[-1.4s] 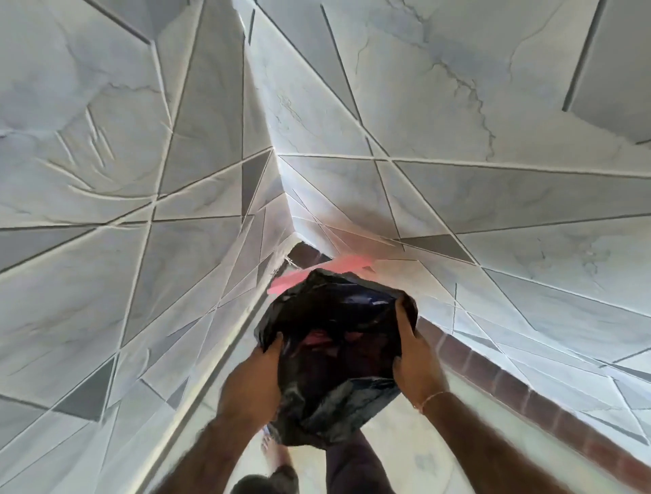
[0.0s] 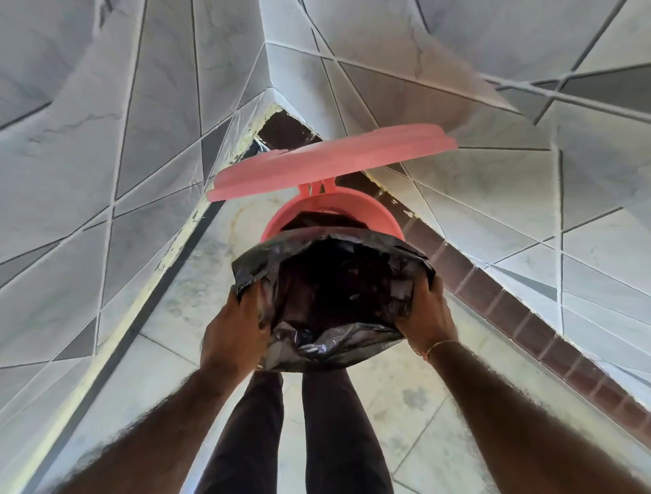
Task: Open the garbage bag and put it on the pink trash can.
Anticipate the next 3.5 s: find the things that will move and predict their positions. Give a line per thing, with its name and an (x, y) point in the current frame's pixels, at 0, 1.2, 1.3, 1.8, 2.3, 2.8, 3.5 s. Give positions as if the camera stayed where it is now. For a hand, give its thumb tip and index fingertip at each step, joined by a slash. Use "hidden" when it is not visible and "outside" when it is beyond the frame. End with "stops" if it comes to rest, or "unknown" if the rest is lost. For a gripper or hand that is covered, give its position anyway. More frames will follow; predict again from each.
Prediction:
black garbage bag: (332, 297) (328, 260) (328, 255) (331, 257) (331, 258) (331, 259) (331, 265)
left hand: (271, 326)/(258, 284) (272, 214)/(270, 228) (277, 210)/(274, 226) (280, 194)/(282, 219) (249, 258)/(263, 274) (249, 275)/(265, 281) (192, 170)/(217, 189)
right hand: (388, 312)/(409, 263) (369, 206)/(375, 194) (358, 200)/(374, 191) (376, 184)/(378, 205) (401, 216)/(408, 240) (409, 248)/(387, 256) (484, 174)/(432, 190)

